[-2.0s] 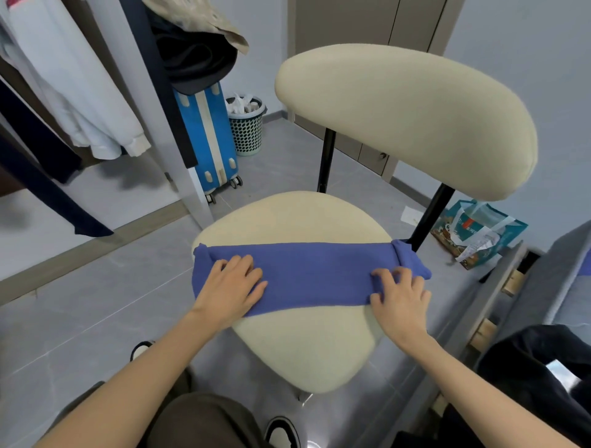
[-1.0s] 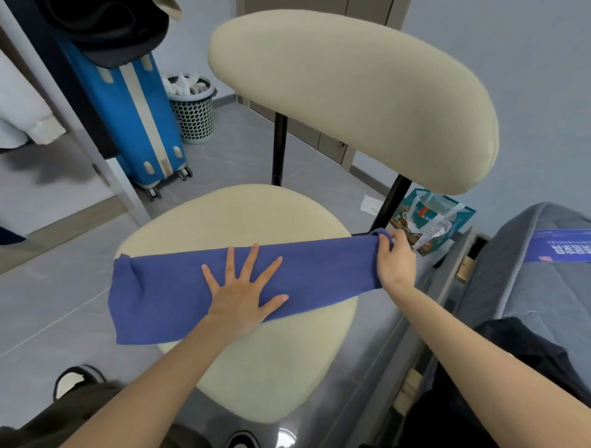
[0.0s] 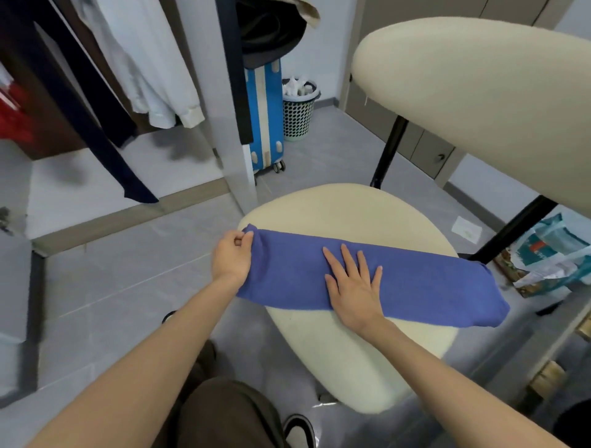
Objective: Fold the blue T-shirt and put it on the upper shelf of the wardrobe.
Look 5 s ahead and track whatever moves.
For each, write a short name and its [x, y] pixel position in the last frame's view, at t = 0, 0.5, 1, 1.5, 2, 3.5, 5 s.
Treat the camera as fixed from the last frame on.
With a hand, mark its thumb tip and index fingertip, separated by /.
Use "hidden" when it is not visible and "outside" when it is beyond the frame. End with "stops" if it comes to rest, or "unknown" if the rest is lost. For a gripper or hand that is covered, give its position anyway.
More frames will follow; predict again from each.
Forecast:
blue T-shirt: [365, 279] [358, 277] [357, 275] [372, 313] [379, 318] [384, 352] [353, 289]
left hand: [246, 231]/[247, 242] [293, 227]/[297, 212] [329, 246]/[327, 242] [352, 290]/[344, 298] [375, 278]/[371, 282] [341, 307]/[343, 285] [329, 253]/[302, 239]
right hand: [329, 272]/[328, 246] [365, 279]/[361, 262] [367, 305]/[364, 278] [409, 292]/[421, 278] [425, 290]/[423, 297] [454, 337]/[452, 342] [395, 279]/[403, 281]

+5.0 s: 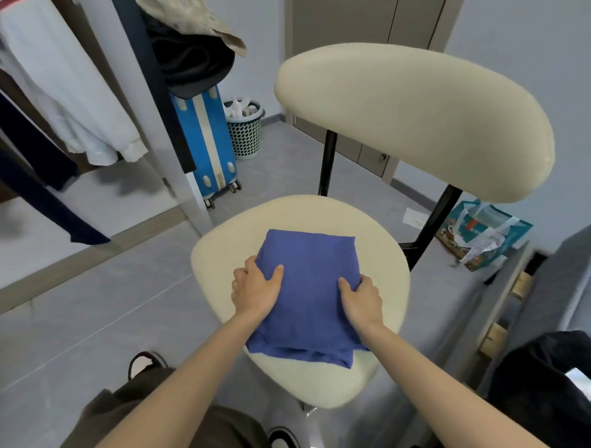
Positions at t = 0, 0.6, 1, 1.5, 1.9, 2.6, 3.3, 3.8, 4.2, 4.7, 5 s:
blue T-shirt: [307, 294] [307, 321] [296, 425] outside outside hidden hidden hidden hidden hidden hidden
left hand: [280, 264]/[254, 255] [274, 288]/[264, 278] [244, 318]/[229, 287] [69, 318]/[52, 274] outside unknown
right hand: [343, 277]/[353, 277] [337, 286]/[337, 274] [336, 308]/[337, 270] [210, 289]/[192, 224] [15, 155]/outside unknown

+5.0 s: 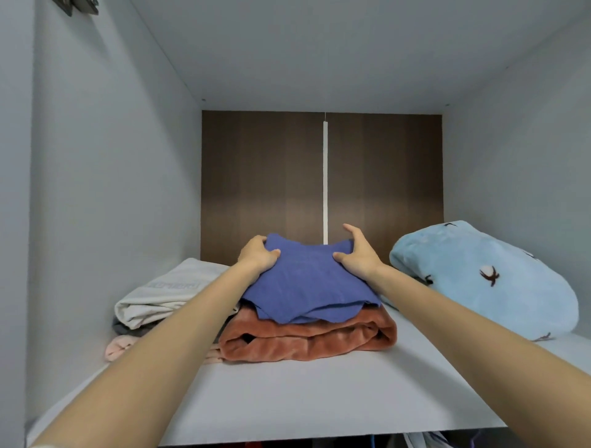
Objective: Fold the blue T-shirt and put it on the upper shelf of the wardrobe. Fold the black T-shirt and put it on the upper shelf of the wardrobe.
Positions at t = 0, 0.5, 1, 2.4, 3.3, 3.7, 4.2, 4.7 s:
left hand: [278, 250]/[269, 244] [288, 234]/[286, 221] [291, 255]/[287, 249] unknown
right hand: [335, 253]/[344, 225] [326, 238]/[328, 222] [317, 257]/[321, 245] unknown

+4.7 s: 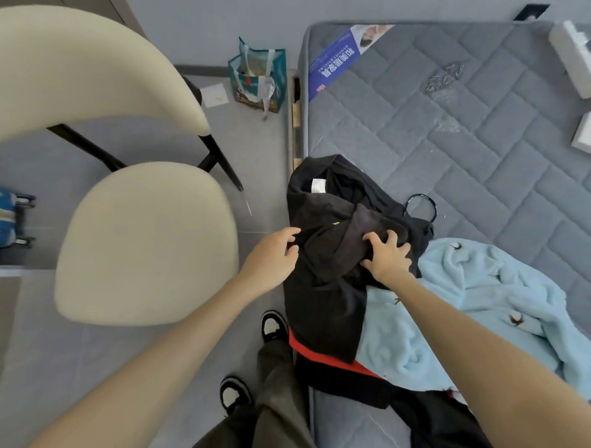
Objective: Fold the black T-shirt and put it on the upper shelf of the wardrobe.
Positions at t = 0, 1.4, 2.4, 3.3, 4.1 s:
black garment with yellow print: [342, 245] hidden outside [75, 236] [77, 246]

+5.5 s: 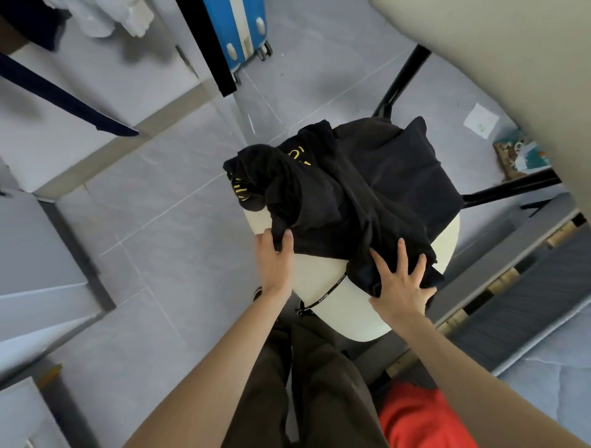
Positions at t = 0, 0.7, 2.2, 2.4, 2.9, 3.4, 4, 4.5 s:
black garment with yellow print: [346, 199] [333, 228] [348, 264] hidden hidden hidden hidden hidden
left hand: [287, 231]/[286, 234] [238, 247]/[235, 251] [162, 200]/[146, 183] unknown
right hand: [374, 293]/[374, 246] [378, 302]/[388, 307] [561, 265]/[563, 254] unknown

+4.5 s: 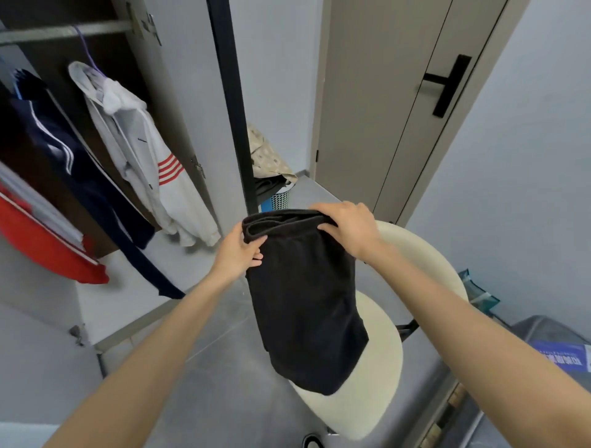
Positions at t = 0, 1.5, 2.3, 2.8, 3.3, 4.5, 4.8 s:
black garment with yellow print: [305, 300] [342, 372] [340, 373] [340, 379] [342, 384] [336, 370] [336, 371]
left hand: [265, 236]/[256, 223] [344, 412]/[331, 395] [317, 399]/[307, 391] [320, 415]/[312, 430] [321, 426]/[317, 436] [325, 368]/[315, 351] [316, 367]/[292, 356]
right hand: [320, 221]/[308, 206] [400, 403]/[375, 394] [378, 397]/[384, 399] [375, 412]/[394, 422] [380, 421]/[382, 427] [341, 363]/[343, 344] [350, 360]/[361, 340]

